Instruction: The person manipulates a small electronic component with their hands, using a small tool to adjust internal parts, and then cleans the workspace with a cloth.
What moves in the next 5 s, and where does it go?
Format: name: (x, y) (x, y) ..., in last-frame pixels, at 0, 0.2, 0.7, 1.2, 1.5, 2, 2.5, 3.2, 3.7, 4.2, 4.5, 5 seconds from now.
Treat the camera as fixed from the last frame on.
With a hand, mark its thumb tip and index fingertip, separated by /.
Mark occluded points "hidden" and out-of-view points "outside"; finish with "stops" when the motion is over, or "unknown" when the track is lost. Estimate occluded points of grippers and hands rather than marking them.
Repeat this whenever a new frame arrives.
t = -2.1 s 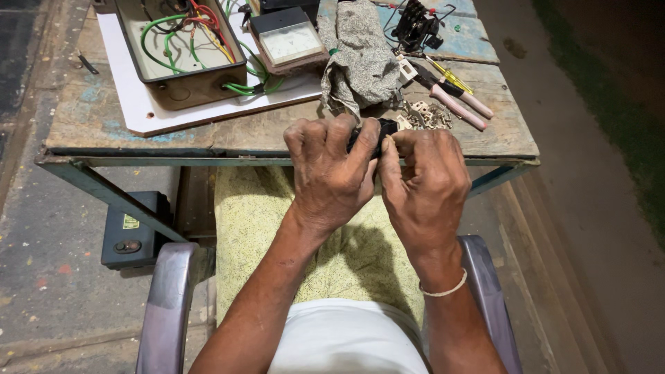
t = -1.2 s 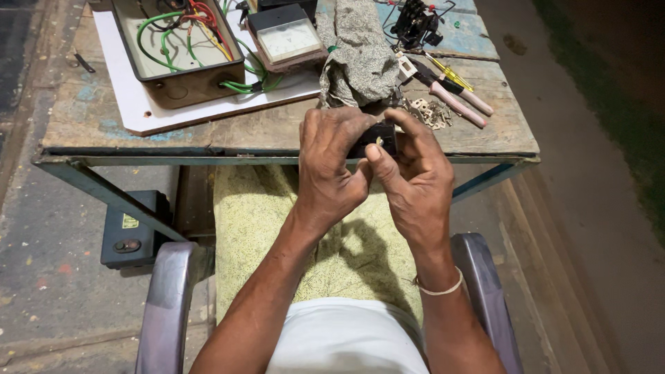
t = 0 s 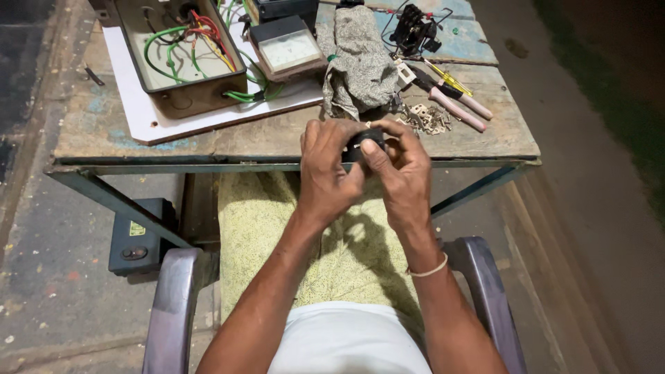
small black plastic component: (365, 144) (336, 128) (306, 107) (336, 99) (341, 84) (386, 49) (476, 62) (469, 75) (455, 76) stops
grey patterned cloth: (359, 64) (359, 64) (355, 52) (356, 48) (356, 46) outside (536, 79) (497, 79) (531, 73) (463, 91) (462, 89) (469, 82)
left hand: (352, 161)/(358, 133) (341, 141)/(334, 120) (324, 119)/(302, 95) (348, 110)/(333, 84) (354, 97)/(334, 69) (391, 68)/(381, 40) (460, 74)/(478, 53) (454, 75)/(476, 62) (377, 91)/(398, 73) (378, 113)/(387, 102) (365, 111)/(375, 98) (330, 145)/(345, 121)
right hand: (370, 144)/(374, 123) (379, 116)/(392, 96) (391, 47)/(387, 50) unknown

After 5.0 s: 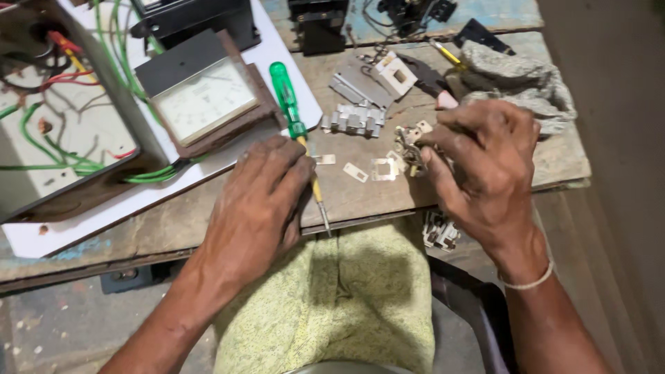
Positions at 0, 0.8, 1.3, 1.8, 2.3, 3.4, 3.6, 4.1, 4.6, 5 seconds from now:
small red sandpaper piece: hidden hidden hidden hidden hidden (284, 189) (290, 189) (298, 188) (300, 192) (310, 184)
white panel board with wiring box and meter: (125, 88) (125, 88) (125, 88) (125, 88) (122, 91) (124, 90) (126, 93) (139, 83) stops
left hand: (295, 194)/(311, 160) (243, 207)/(238, 172) (258, 154)/(252, 89) (241, 143)/(212, 50) (228, 133)/(204, 47) (228, 141)/(197, 58) (232, 152)/(201, 69) (269, 193)/(266, 169) (278, 201)/(279, 181) (297, 200)/(293, 175)
right hand: (430, 153)/(433, 141) (315, 175)/(321, 150) (333, 135)/(335, 116) (311, 164)/(316, 152) (297, 168)/(302, 145) (303, 206)/(305, 192) (313, 195)/(319, 193) (327, 185)/(332, 188) (308, 177)/(316, 172) (378, 163)/(379, 154)

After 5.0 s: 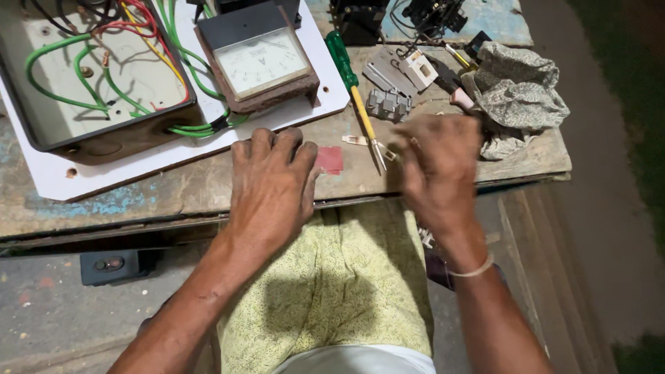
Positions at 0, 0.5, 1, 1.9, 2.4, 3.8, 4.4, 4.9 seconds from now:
green-handled screwdriver: (356, 96) (356, 96) (358, 86) (371, 74) stops
small red sandpaper piece: (327, 159) (337, 155) (336, 159) (333, 158) (322, 171) (311, 163) (316, 163) (321, 163)
small metal contact strip: (355, 139) (355, 139) (355, 139) (349, 146) (322, 184) (301, 186) (313, 184) (322, 182)
left hand: (314, 174)/(311, 150) (324, 175)/(321, 151) (319, 175)/(317, 151) (316, 175)/(312, 150) (296, 180)/(310, 150) (292, 174)/(308, 152) stops
right hand: (394, 139)/(395, 131) (406, 154)/(415, 147) (392, 134)/(405, 129) (362, 139)/(367, 132) (336, 166)/(339, 159) (319, 161)/(324, 162) stops

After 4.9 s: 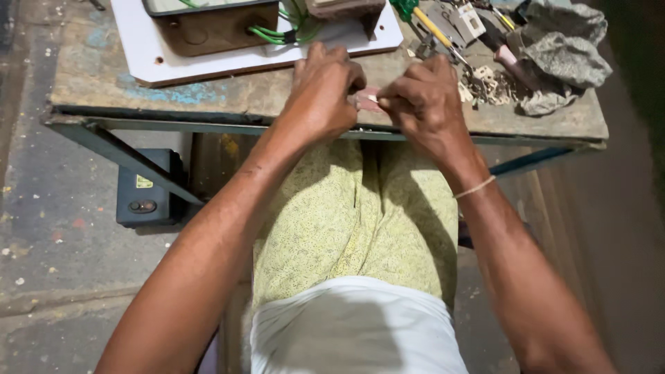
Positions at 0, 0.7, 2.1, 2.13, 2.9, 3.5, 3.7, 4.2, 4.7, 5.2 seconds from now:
small red sandpaper piece: (367, 101) (366, 103) (362, 100) (359, 102) (362, 100) (364, 99) (359, 99) (361, 99) (354, 108) (368, 101)
small metal contact strip: (374, 99) (373, 99) (368, 95) (362, 95) (366, 97) (370, 98) (361, 99) (367, 99) (352, 101) (379, 100)
left hand: (337, 104)/(355, 92) (345, 104)/(357, 91) (352, 104)/(358, 89) (354, 105)/(359, 90) (356, 105)/(359, 87) (352, 105)/(356, 88) (351, 103)/(357, 89) (348, 106)/(356, 89) (342, 105)/(357, 87) (340, 108)/(356, 87)

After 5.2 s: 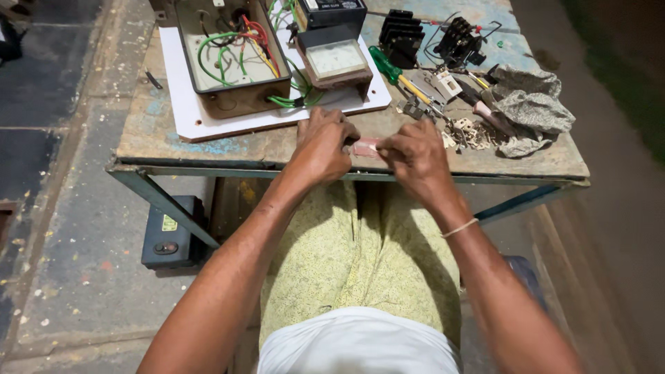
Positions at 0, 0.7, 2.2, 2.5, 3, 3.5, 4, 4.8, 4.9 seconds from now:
small metal contact strip: (373, 148) (368, 143) (352, 145) (370, 146) (373, 144) (372, 141) (354, 143) (354, 143) (373, 148)
right hand: (370, 150)/(372, 146) (367, 147)/(371, 145) (364, 145)/(366, 143) (385, 150)/(383, 142) (383, 150)/(388, 149) (396, 140)/(394, 139) (362, 142)/(365, 143) (368, 147)/(372, 147) (369, 146)/(373, 144)

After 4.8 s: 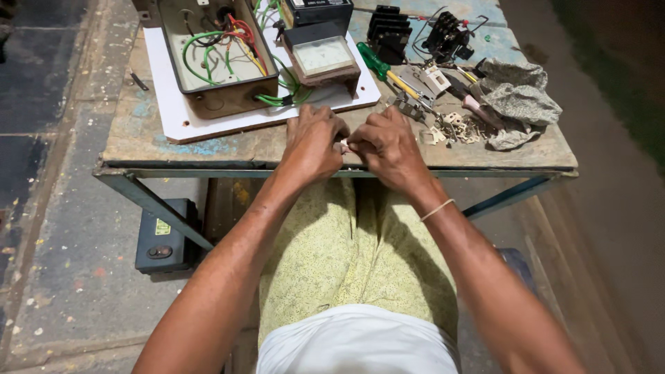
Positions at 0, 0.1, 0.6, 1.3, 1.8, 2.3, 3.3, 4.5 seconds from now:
small metal contact strip: (345, 142) (364, 147) (349, 139) (353, 142) (344, 144) (365, 144) (368, 144) (343, 149)

